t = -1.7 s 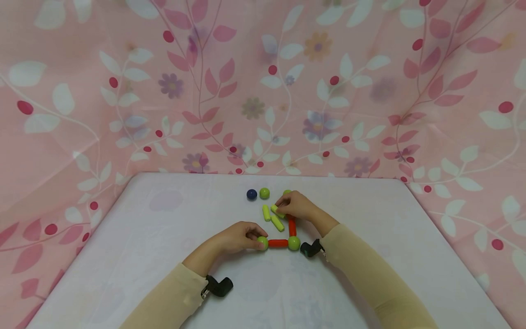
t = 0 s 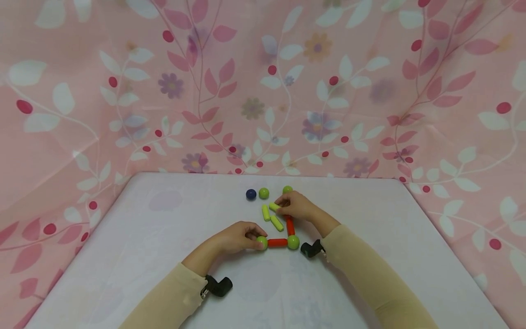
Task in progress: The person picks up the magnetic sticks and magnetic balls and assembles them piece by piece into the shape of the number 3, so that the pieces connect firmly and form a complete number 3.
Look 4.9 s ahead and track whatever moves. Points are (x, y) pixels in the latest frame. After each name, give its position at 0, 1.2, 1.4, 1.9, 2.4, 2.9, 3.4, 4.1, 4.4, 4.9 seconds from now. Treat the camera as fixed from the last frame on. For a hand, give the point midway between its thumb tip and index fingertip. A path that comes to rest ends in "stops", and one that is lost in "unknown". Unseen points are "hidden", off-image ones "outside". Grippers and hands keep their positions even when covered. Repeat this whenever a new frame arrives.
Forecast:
yellow-green magnetic stick: (275, 208) (285, 199) (288, 200) stops
right hand: (274, 210) (284, 202) (287, 203) stops

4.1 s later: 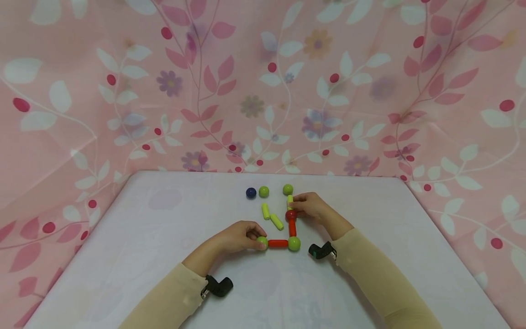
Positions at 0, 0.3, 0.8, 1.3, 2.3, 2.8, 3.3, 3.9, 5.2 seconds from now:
left hand: (263, 243) (264, 243) (263, 243) (263, 244) (264, 244) (264, 244) (264, 244) (263, 244) (262, 232)
right hand: (288, 204) (288, 204) (288, 204) (292, 198) (286, 186) (286, 188) stops

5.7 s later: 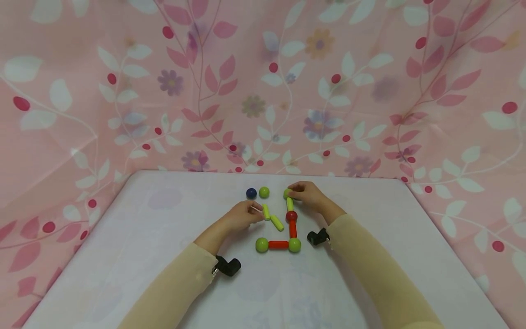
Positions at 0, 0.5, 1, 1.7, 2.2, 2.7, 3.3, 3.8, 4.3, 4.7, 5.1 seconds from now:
yellow-green magnetic stick: (266, 212) (266, 210) (265, 210) (266, 210) (265, 212) (266, 203) (273, 197) (276, 195) (273, 194) (278, 195) (278, 195)
left hand: (262, 215) (266, 211) (266, 212) (264, 212) (261, 215) (261, 205) (268, 198) (271, 197) (268, 195) (272, 195) (273, 195)

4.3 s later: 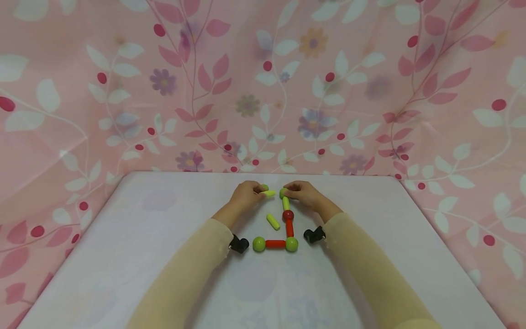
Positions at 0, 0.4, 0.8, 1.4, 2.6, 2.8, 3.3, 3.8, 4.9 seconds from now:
left hand: (264, 195) (268, 194) (268, 194) (267, 194) (263, 190) (261, 185) stops

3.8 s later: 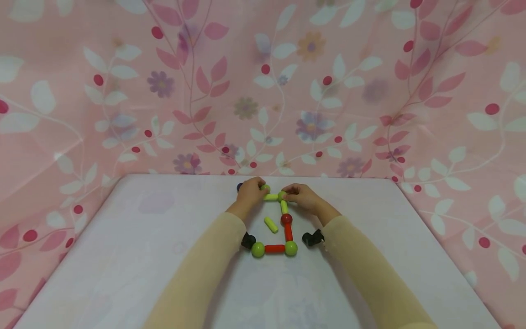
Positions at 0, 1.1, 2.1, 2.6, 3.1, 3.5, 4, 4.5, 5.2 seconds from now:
green magnetic ball: (265, 189) (262, 189) (257, 197) stops
left hand: (265, 187) (261, 188) (256, 196) (256, 196) (256, 196) (256, 196) (261, 206) (267, 219) (267, 225)

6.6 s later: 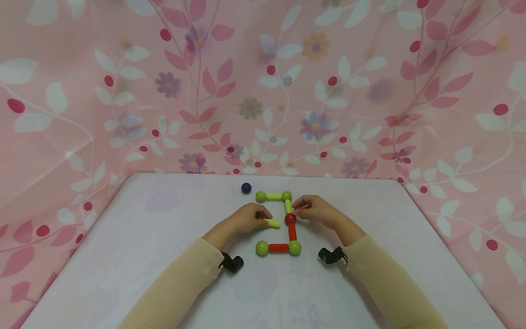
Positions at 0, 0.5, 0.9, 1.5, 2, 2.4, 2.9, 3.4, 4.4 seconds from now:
left hand: (268, 223) (269, 220) (271, 219) (273, 219) (273, 219) (273, 219) (271, 218) (259, 204) (247, 186)

